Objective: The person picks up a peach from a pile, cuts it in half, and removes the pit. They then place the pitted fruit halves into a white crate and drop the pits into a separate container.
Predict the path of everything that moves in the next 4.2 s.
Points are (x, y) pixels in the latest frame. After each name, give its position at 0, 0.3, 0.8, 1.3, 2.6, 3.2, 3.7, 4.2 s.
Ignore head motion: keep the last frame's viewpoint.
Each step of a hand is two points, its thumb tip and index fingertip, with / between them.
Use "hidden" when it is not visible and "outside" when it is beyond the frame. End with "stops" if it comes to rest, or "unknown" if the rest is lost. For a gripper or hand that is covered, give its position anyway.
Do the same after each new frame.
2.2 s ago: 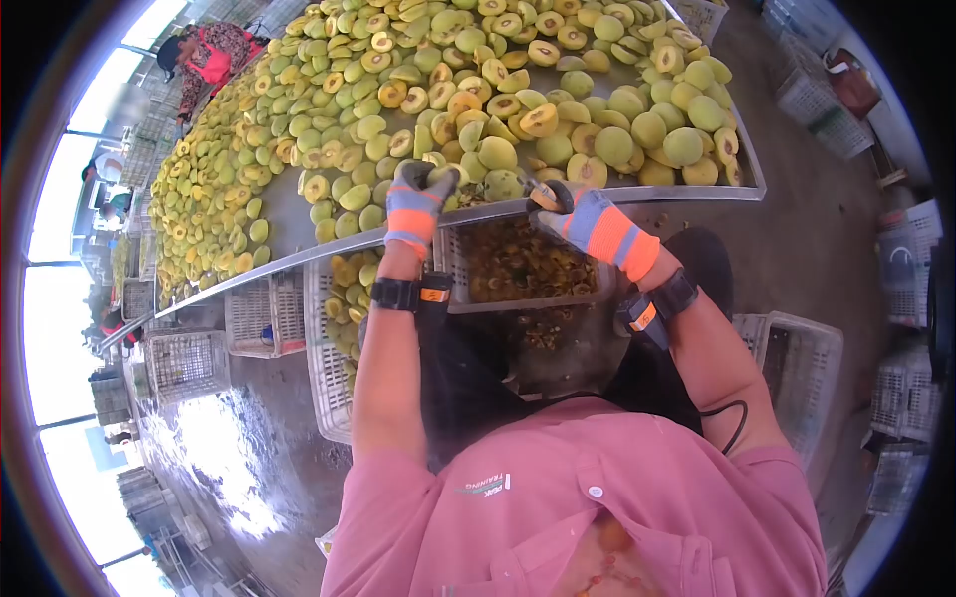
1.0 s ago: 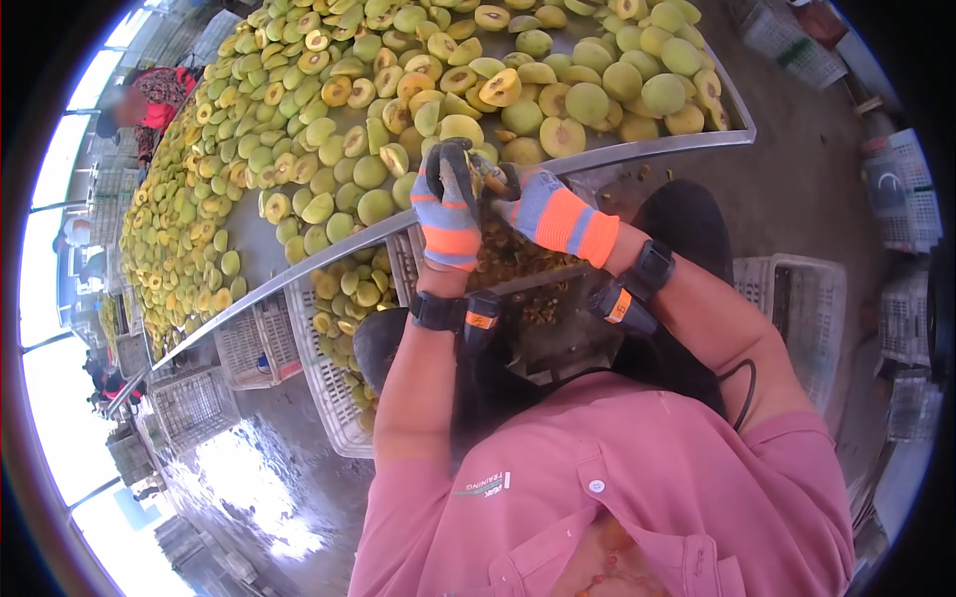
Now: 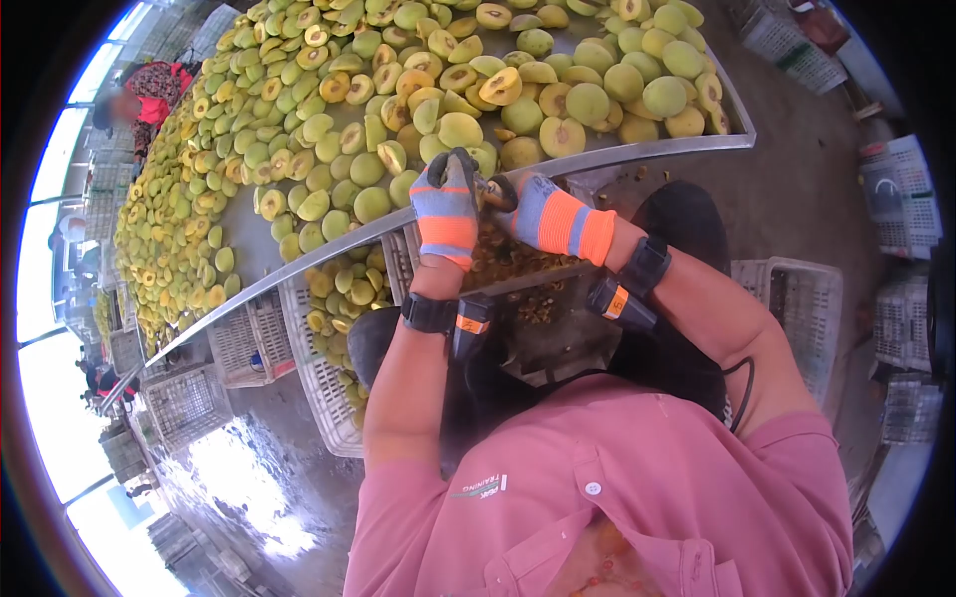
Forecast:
pitting knife with wooden handle: (490, 191) (494, 185) (500, 202) (508, 215) (500, 258) (505, 262) (510, 261) (544, 151)
green peach half: (475, 185) (461, 168) (480, 201) (471, 190) (340, 354) hidden hidden hidden
left hand: (459, 153)/(474, 162) (464, 153)/(470, 152) (488, 173)/(492, 167) (482, 176)/(492, 162) (350, 343)/(344, 337) (322, 330)/(315, 322) (339, 348)/(334, 339) (436, 149)/(414, 123)
right hand: (488, 215)/(494, 203) (492, 223)/(495, 206) (510, 227)/(509, 215) (515, 249)/(493, 237) (508, 276)/(508, 256) (513, 283)/(538, 262) (516, 279)/(523, 258) (535, 176)/(545, 158)

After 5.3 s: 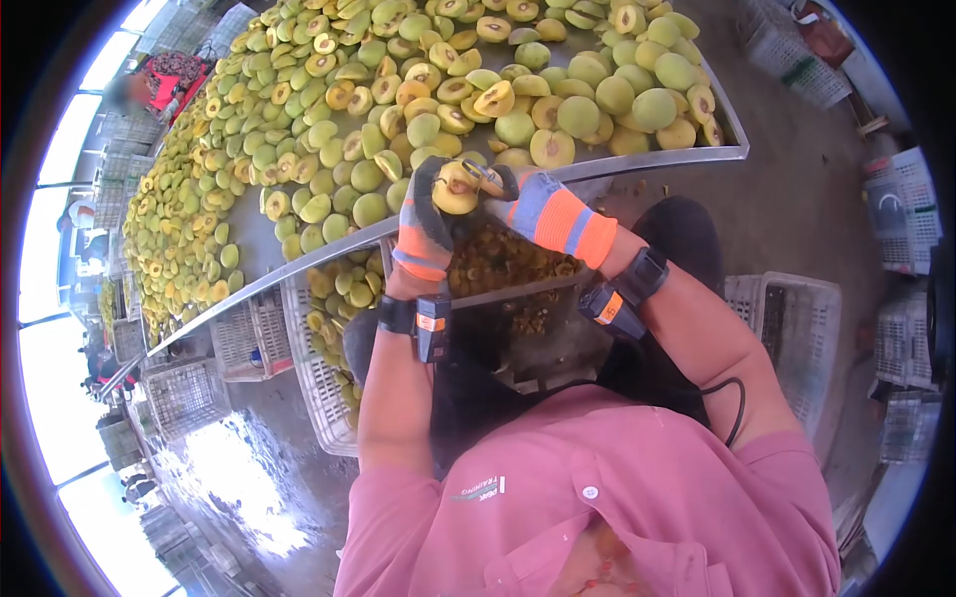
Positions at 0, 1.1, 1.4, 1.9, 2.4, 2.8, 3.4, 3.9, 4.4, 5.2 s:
pitting knife with wooden handle: (487, 178) (491, 201) (492, 206) (500, 214) (491, 242) (485, 254) (486, 257) (489, 242) (538, 146) (516, 152)
pale green peach half: (454, 188) (468, 170) (474, 178) (484, 194) (384, 254) (343, 311) (363, 283) hidden hidden hidden
yellow-orange peach half: (494, 99) (494, 99) (494, 99) (494, 99) (494, 99) (494, 99) (494, 99) (494, 99) (494, 94) (469, 174)
left hand: (433, 174)/(445, 160) (449, 168)/(467, 148) (466, 177)/(479, 159) (482, 178)/(497, 181) (374, 254)/(373, 230) (358, 305)/(351, 297) (370, 281)/(366, 277) (317, 268)/(318, 265) (501, 109)/(489, 81) (465, 166)/(455, 123)
right hand: (486, 209)/(502, 195) (487, 241)/(490, 232) (485, 231)/(492, 225) (512, 232)/(521, 236) (499, 269)/(506, 268) (490, 277)/(495, 267) (489, 275)/(495, 265) (492, 260)/(506, 251) (522, 171)/(523, 164) (497, 173)/(508, 186)

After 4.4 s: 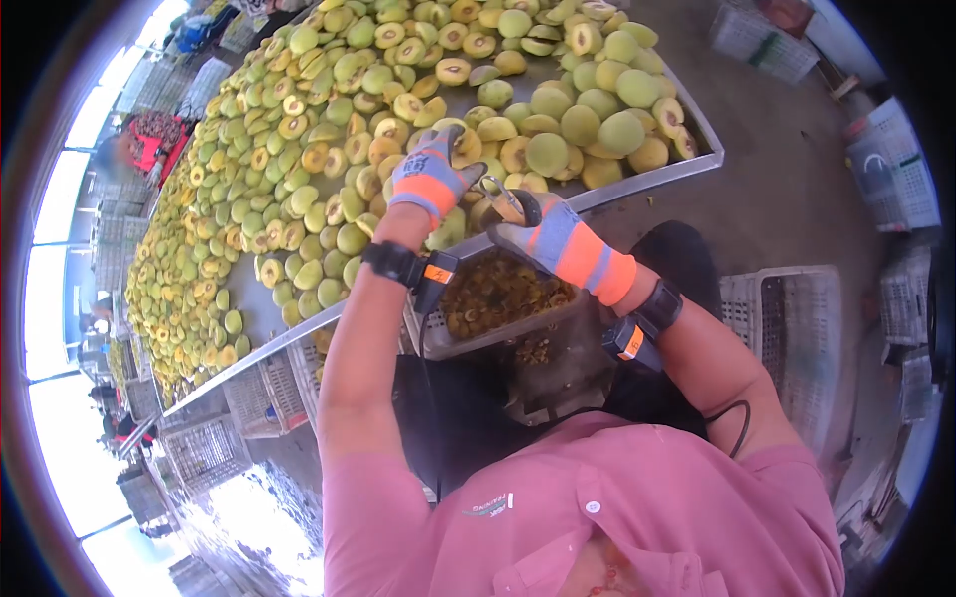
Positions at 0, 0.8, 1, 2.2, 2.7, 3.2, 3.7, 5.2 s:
pitting knife with wooden handle: (505, 203) (483, 214) (465, 225) (468, 250) (472, 253) (461, 240) (478, 247) (472, 233)
yellow-orange peach half: (460, 145) (444, 235) (431, 236) (441, 236) (436, 236) (432, 236) (448, 237) (455, 230)
left hand: (468, 162)/(452, 134) (437, 234)/(422, 191) (418, 228)/(395, 204) (441, 227)/(445, 221) (447, 219)/(447, 223) (400, 214)/(416, 206) (450, 231)/(450, 217) (433, 220)/(444, 206)
right hand: (492, 231)/(494, 222) (467, 239)/(481, 248) (452, 251)/(462, 242) (482, 281)/(488, 265) (469, 280)/(482, 273) (463, 271)/(478, 258) (467, 275)/(474, 274) (482, 263)/(483, 255)

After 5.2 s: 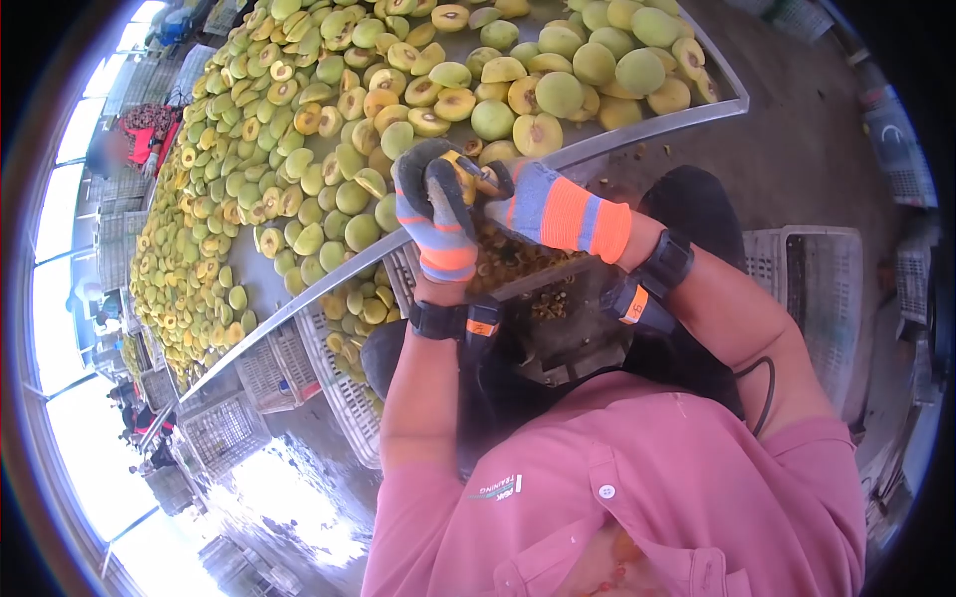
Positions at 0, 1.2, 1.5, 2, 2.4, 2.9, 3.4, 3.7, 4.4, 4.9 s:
pitting knife with wooden handle: (481, 179) (499, 199) (512, 211) (508, 206) (513, 212) (519, 219) (514, 234) (513, 235) (506, 250) (499, 232)
yellow-orange peach half: (462, 176) (467, 178) (486, 188) (482, 180) (500, 187) (477, 209) (400, 205) (302, 321) hidden hidden
left hand: (435, 164)/(447, 148) (479, 171)/(479, 151) (491, 176)/(503, 169) (478, 176)/(483, 160) (484, 171)/(505, 167) (488, 203)/(485, 181) (350, 199)/(398, 172) (280, 334)/(294, 312) (427, 403)/(406, 391) (296, 324)/(297, 308)
right hand: (493, 211)/(494, 203) (500, 231)/(506, 241) (511, 241)/(528, 243) (520, 196)/(491, 250) (513, 247)/(507, 259) (506, 256)/(520, 262) (515, 252)/(526, 236) (515, 253)/(516, 234) (513, 270)/(506, 252) (500, 252)/(508, 227)

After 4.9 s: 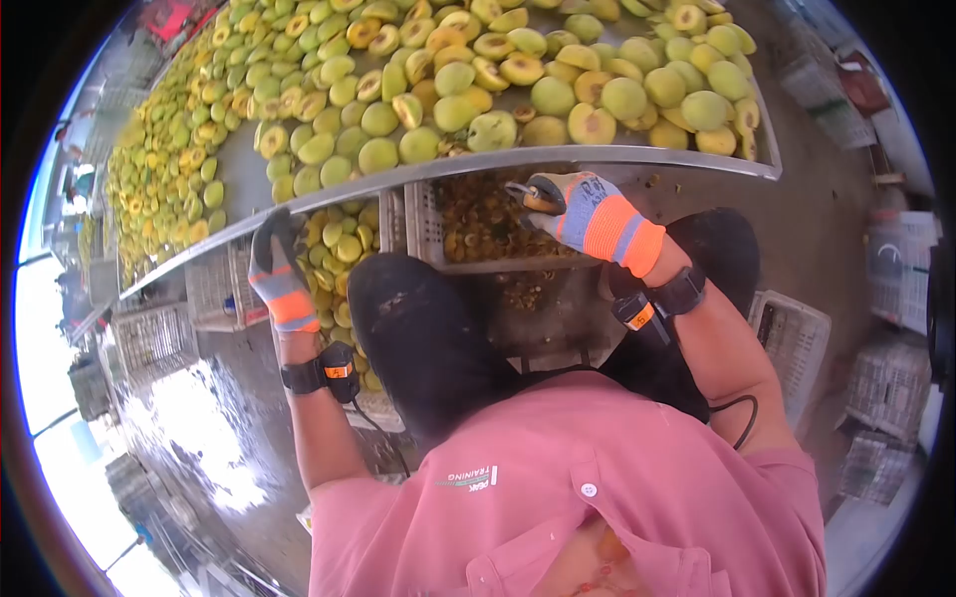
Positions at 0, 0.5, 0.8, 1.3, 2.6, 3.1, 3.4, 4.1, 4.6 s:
pitting knife with wooden handle: (533, 197) (590, 139) (593, 135) (553, 145) (570, 139) (513, 215) (580, 165) (661, 108) (599, 123)
blemished green peach half: (493, 133) (498, 124) (480, 123) (492, 149) (509, 173) (482, 146) (508, 117) (527, 93) (527, 93)
pale yellow peach half: (592, 125) (592, 125) (592, 125) (592, 125) (592, 125) (592, 125) (592, 125) (598, 103) (544, 137)
left hand: (283, 225)/(289, 209) (511, 136)/(479, 101) (482, 138)/(472, 102) (513, 146)/(494, 113) (528, 141)/(530, 109) (470, 100)/(486, 94) (517, 101)/(514, 82) (616, 135)/(603, 94) (549, 114)/(547, 94)
right hand: (530, 216)/(541, 196) (574, 166)/(586, 149) (570, 157)/(582, 155) (532, 166)/(534, 166) (544, 165)/(544, 156) (508, 236)/(520, 212) (573, 181)/(588, 174) (642, 115)/(645, 118) (571, 129)/(566, 136)

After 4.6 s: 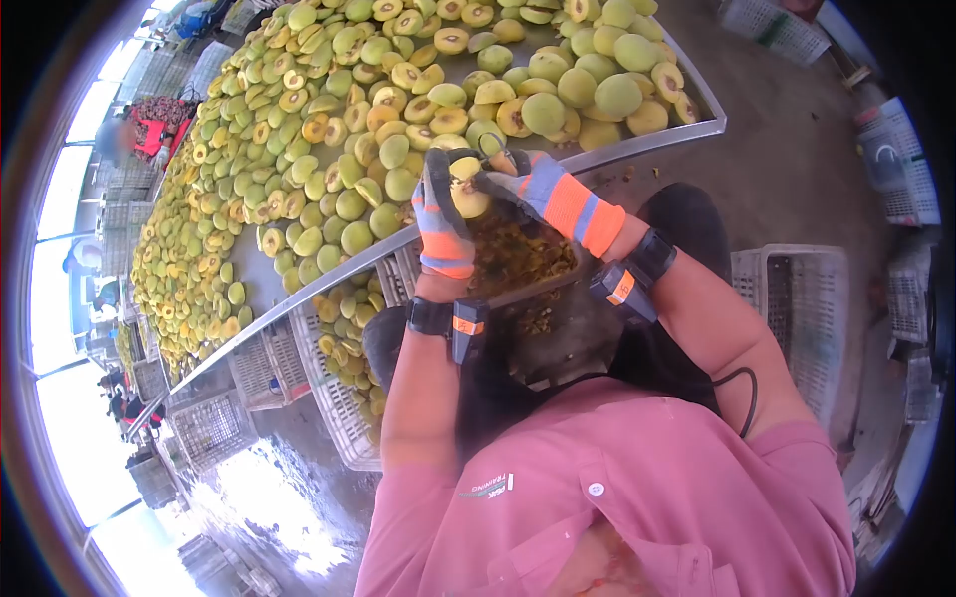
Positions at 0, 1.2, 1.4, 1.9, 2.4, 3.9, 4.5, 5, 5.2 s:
pitting knife with wooden handle: (502, 160) (476, 204) (477, 196) (489, 157) (467, 180) (477, 203) (480, 171) (473, 191) (471, 192)
pale yellow peach half: (468, 188) (455, 208) (456, 196) (442, 176) (438, 211) (459, 208) (438, 178) (430, 193) (444, 192)
left hand: (457, 169)/(452, 151) (425, 175)/(445, 168) (432, 173)/(445, 161) (401, 176)/(429, 148) (439, 201)/(435, 175) (437, 168)/(453, 166) (415, 171)/(434, 146) (403, 170)/(424, 161) (414, 171)/(438, 156)
right hand: (473, 179)/(481, 182) (475, 230)/(494, 221) (474, 223)/(491, 214) (464, 178)/(477, 188) (462, 211)/(464, 195) (483, 228)/(492, 211) (461, 192)/(474, 207) (465, 214)/(480, 203) (466, 219)/(488, 213)

